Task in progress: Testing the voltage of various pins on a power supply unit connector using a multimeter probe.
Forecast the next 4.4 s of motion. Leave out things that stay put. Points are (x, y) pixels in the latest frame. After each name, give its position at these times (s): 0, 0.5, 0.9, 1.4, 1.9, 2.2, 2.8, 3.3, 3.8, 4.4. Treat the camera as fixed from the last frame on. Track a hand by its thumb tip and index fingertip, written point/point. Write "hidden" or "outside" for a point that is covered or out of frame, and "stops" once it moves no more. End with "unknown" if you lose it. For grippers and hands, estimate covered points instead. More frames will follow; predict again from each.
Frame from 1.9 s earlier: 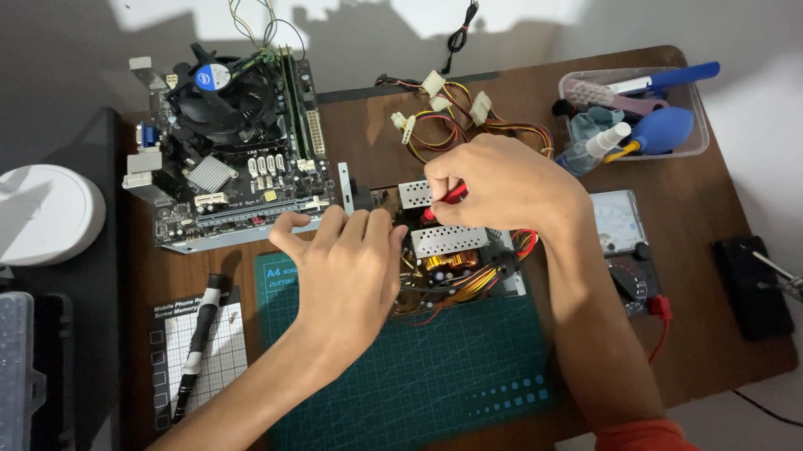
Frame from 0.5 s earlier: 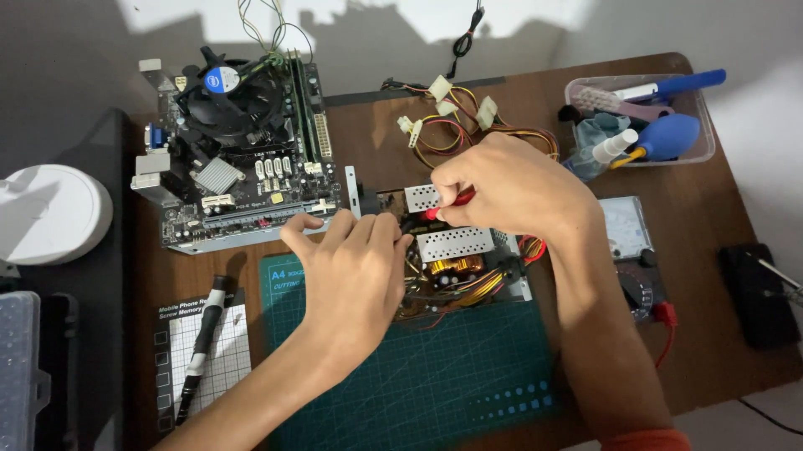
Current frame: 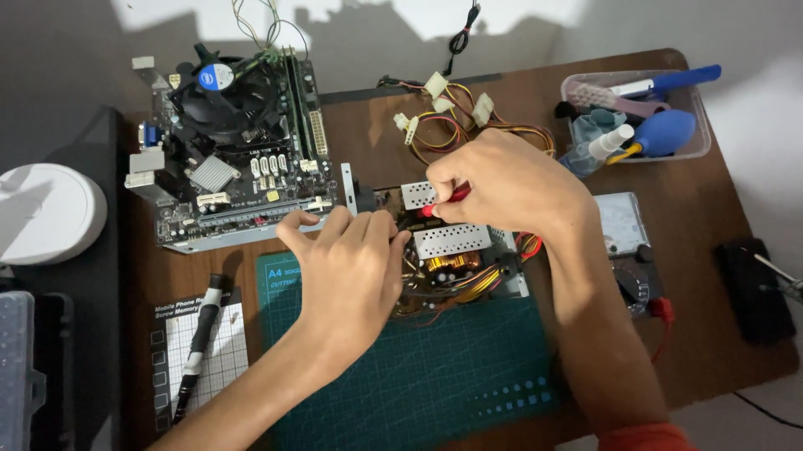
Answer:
red multimeter probe: (453, 197) (457, 194) (462, 192) (462, 195) (462, 199) (467, 196) (469, 193) (469, 195) (464, 197) (458, 197)
left hand: (396, 228)/(385, 251) (397, 225)/(386, 248) (404, 228)/(395, 252) (407, 232)/(411, 237) (406, 236)/(410, 230) (406, 235)/(411, 231) stops
right hand: (441, 208)/(474, 202) (446, 207)/(463, 211) (456, 202)/(443, 210) (452, 208)/(448, 209) (459, 208)/(450, 221) (463, 205)/(460, 224) (466, 203)/(489, 220) (460, 205)/(489, 217) (445, 208)/(499, 203) (443, 208)/(469, 213)

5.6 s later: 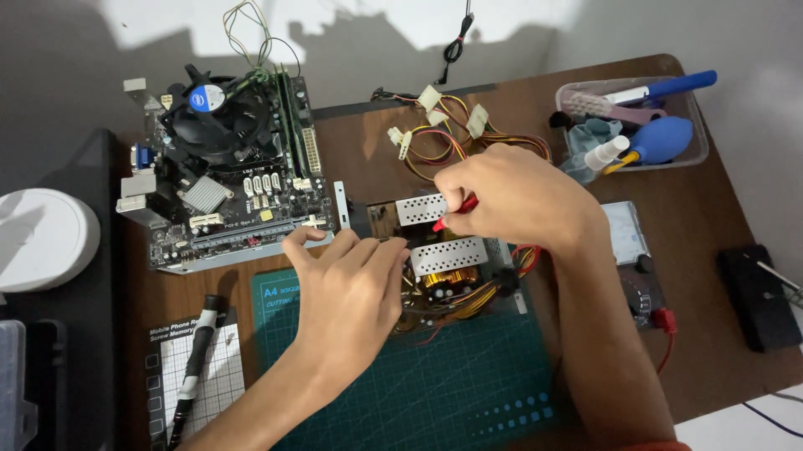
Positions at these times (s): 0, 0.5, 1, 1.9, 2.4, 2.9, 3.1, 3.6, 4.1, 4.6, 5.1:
left hand: (397, 251)/(403, 257) (398, 251)/(402, 257) (397, 249)/(401, 259) (392, 259)/(405, 263) (389, 258)/(403, 262) (394, 256)/(399, 257) (394, 256)/(401, 252) (397, 255)/(402, 254) (402, 259)/(410, 248) (396, 263)/(404, 250) (393, 256)/(394, 272)
right hand: (455, 219)/(484, 216) (450, 221)/(481, 218) (448, 223)/(481, 219) (451, 224)/(458, 227) (442, 226)/(441, 232) (455, 220)/(443, 223) (452, 224)/(443, 224) (441, 224)/(444, 234) (444, 221)/(440, 224) (456, 214)/(446, 225) (450, 220)/(466, 216)

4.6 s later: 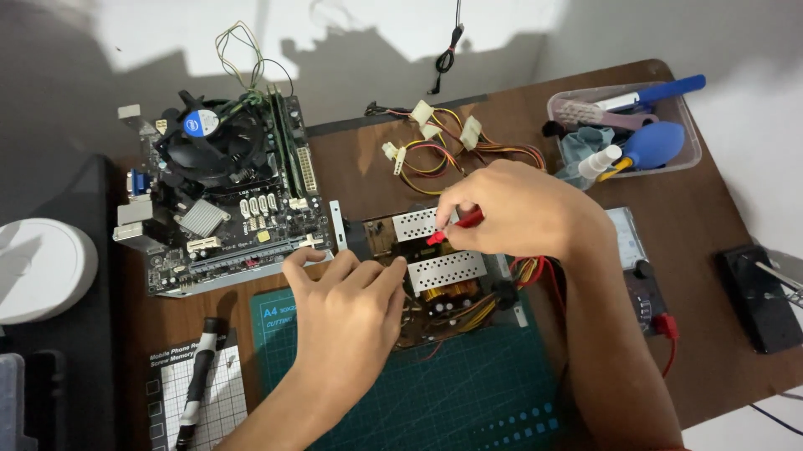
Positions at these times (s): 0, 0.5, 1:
black multimeter probe: (401, 275) (397, 283) (393, 291)
left hand: (395, 281)/(402, 267) (392, 274)/(393, 290) (394, 274)/(397, 288)
right hand: (453, 230)/(444, 241) (447, 237)/(463, 232) (446, 229)/(439, 250)

